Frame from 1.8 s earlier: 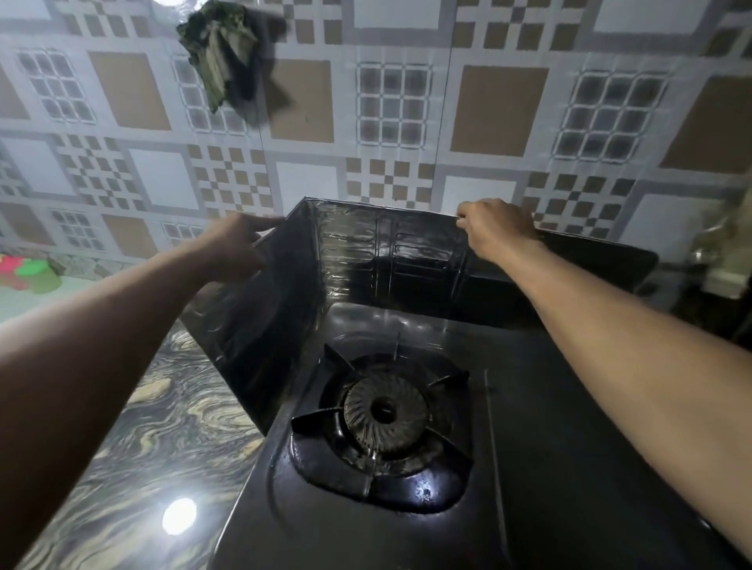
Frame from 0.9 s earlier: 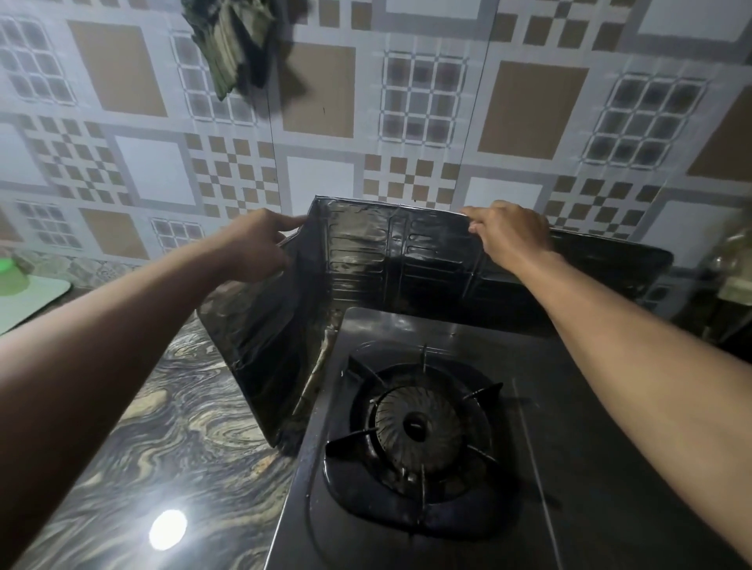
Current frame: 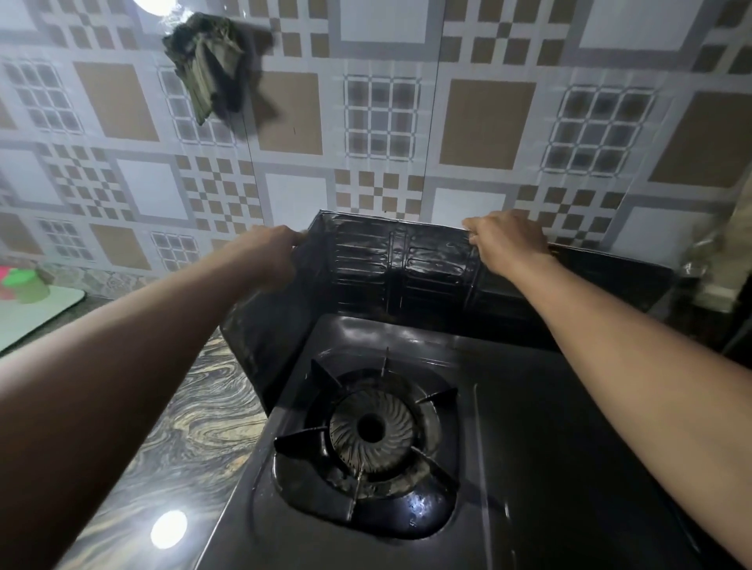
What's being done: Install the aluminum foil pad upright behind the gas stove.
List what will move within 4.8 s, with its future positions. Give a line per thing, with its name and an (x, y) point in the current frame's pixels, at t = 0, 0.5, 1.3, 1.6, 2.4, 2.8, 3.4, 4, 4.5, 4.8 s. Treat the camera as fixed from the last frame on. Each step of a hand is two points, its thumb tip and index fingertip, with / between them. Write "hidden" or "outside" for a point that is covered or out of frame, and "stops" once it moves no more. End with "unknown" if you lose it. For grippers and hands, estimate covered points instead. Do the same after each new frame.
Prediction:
folding aluminum foil splash guard: (432, 276) (424, 274) (386, 281) (380, 284) (375, 284) (374, 284) (373, 285) (396, 274) (422, 275) (422, 273)
left hand: (295, 269)/(317, 241) (296, 276)/(292, 248) (288, 267)/(283, 274) (281, 268)/(276, 274) (278, 268)/(272, 274) (271, 265)/(285, 238) (276, 259)/(284, 256) (303, 264)/(288, 270) (308, 245)/(306, 243) (315, 237)/(318, 232)
right hand: (488, 239)/(473, 238) (471, 246)/(461, 220) (312, 236)/(301, 226) (303, 237)/(305, 230) (294, 238)/(300, 229) (297, 237)/(303, 231) (290, 238)/(305, 227) (378, 232)/(356, 212) (420, 220)/(408, 213) (411, 210)/(407, 212)

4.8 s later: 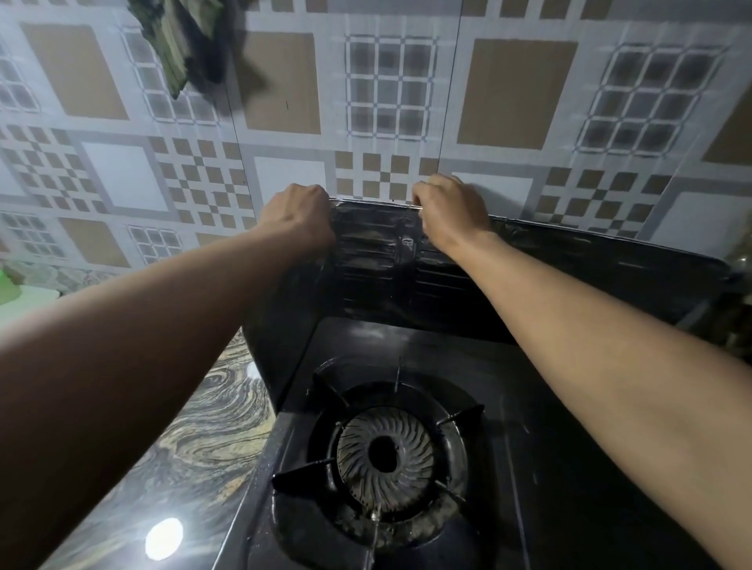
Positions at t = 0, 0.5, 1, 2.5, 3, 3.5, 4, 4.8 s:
folding aluminum foil splash guard: (437, 270) (443, 274) (445, 271) (451, 251) (455, 256) (459, 259) (457, 260) (462, 275)
left hand: (314, 230)/(317, 224) (380, 224)/(384, 205) (415, 215)/(426, 195) (517, 266)/(547, 230) (556, 277)/(550, 232) (565, 281)/(552, 232) (554, 286)/(548, 242) (456, 261)/(439, 222)
right hand: (424, 198)/(418, 201) (466, 212)/(453, 205) (496, 224)/(479, 213) (599, 240)/(593, 222) (589, 264)/(605, 222) (595, 271)/(614, 231) (624, 288)/(638, 232) (550, 253)/(548, 218)

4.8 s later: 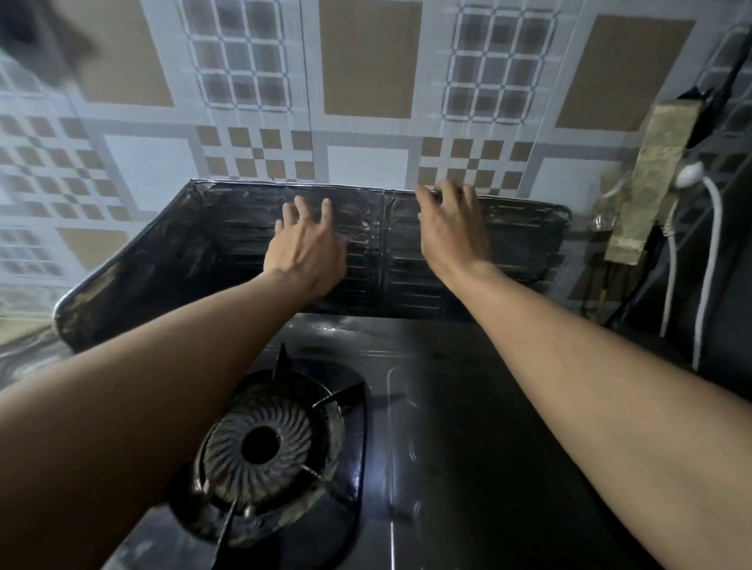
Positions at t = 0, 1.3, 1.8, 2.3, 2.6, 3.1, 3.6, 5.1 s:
folding aluminum foil splash guard: (350, 253) (322, 249) (301, 247) (321, 244) (333, 247) (297, 269) (269, 269) (284, 261)
left hand: (340, 239)/(322, 200) (282, 251)/(262, 188) (127, 243)/(124, 240) (144, 248)/(149, 234) (166, 247)/(160, 220) (137, 270)/(124, 276) (109, 262)/(127, 242) (125, 269)/(121, 255)
right hand: (432, 225)/(428, 190) (374, 248)/(346, 191) (353, 254)/(323, 195) (378, 217)/(358, 188) (389, 214)/(371, 181) (253, 218)/(219, 181) (165, 222)/(159, 202) (206, 211)/(177, 180)

